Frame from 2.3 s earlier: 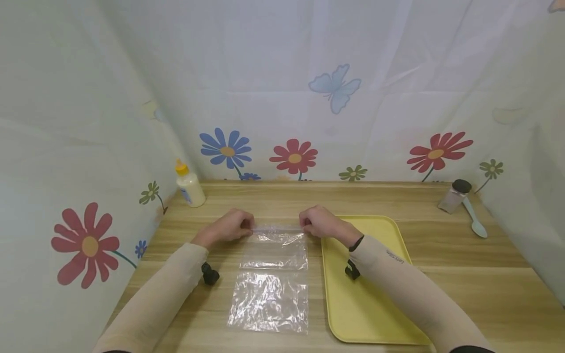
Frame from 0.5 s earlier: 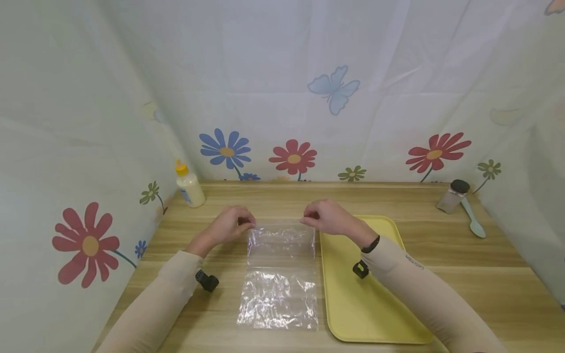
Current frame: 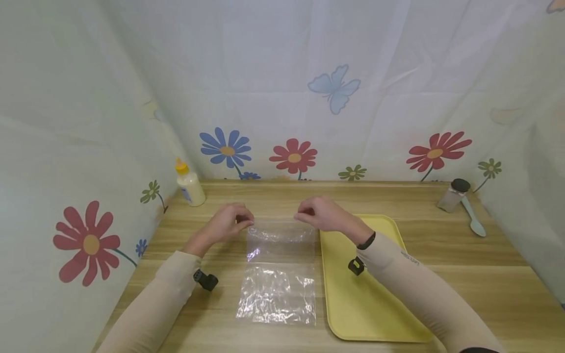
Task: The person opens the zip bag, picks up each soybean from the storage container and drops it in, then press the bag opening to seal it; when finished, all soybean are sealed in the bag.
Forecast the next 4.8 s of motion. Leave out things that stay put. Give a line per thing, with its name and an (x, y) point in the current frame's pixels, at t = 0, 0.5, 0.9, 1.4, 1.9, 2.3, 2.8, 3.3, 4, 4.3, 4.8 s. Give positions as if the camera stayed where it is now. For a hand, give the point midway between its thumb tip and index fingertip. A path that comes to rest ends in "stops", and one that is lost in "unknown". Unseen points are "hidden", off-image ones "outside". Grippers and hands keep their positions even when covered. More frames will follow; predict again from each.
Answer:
left hand: (249, 222) (252, 223) (255, 224) (257, 224) (257, 226) (257, 228) (263, 224) (277, 225) (285, 229) stops

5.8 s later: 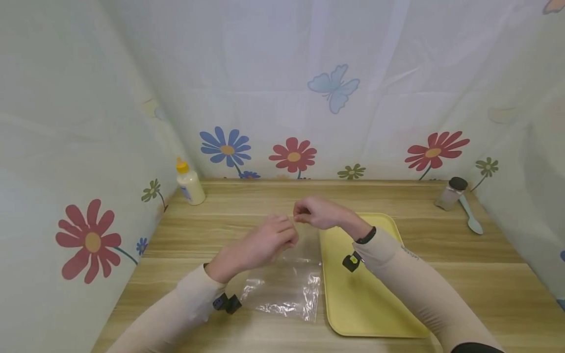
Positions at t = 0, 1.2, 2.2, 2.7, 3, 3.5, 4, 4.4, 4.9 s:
left hand: (288, 243) (291, 260) (276, 225) (275, 233) (275, 233) (275, 234) (273, 231) (272, 229) (269, 228)
right hand: (291, 220) (292, 216) (291, 219) (291, 219) (291, 218) (292, 217) (291, 215) (297, 209) (315, 210)

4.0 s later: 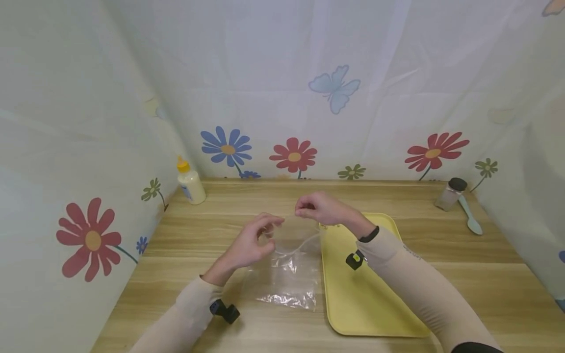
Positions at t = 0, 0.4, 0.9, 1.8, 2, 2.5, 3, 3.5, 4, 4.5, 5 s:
right hand: (291, 215) (298, 208) (316, 210) (320, 211) (319, 211) (322, 216) (329, 220) stops

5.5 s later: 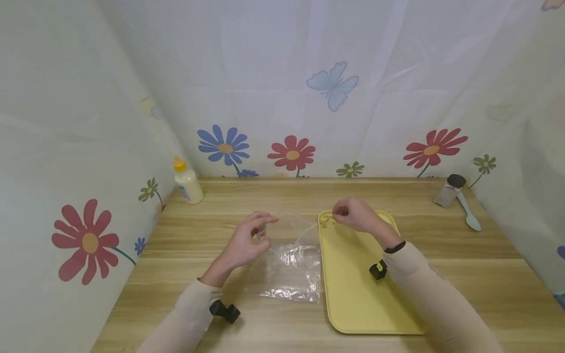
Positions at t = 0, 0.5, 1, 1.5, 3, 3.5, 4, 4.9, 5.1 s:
small yellow soybean: (334, 217) (325, 211) (313, 211) (302, 213) (293, 214) (290, 242) stops
right hand: (326, 216) (319, 211) (308, 212) (297, 214) (288, 214) (298, 208) (307, 208) (321, 211) (322, 213)

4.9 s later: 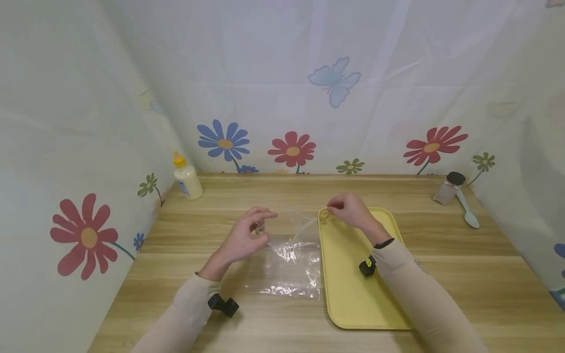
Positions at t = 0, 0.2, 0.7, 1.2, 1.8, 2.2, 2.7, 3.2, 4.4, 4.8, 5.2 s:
small yellow soybean: hidden hidden hidden hidden hidden hidden hidden (333, 217) (324, 206) (318, 204) (311, 205)
right hand: (321, 208) (322, 210) (325, 215) (326, 217) (327, 218) (327, 218) (327, 218) (327, 215) (318, 204) (312, 202) (305, 204)

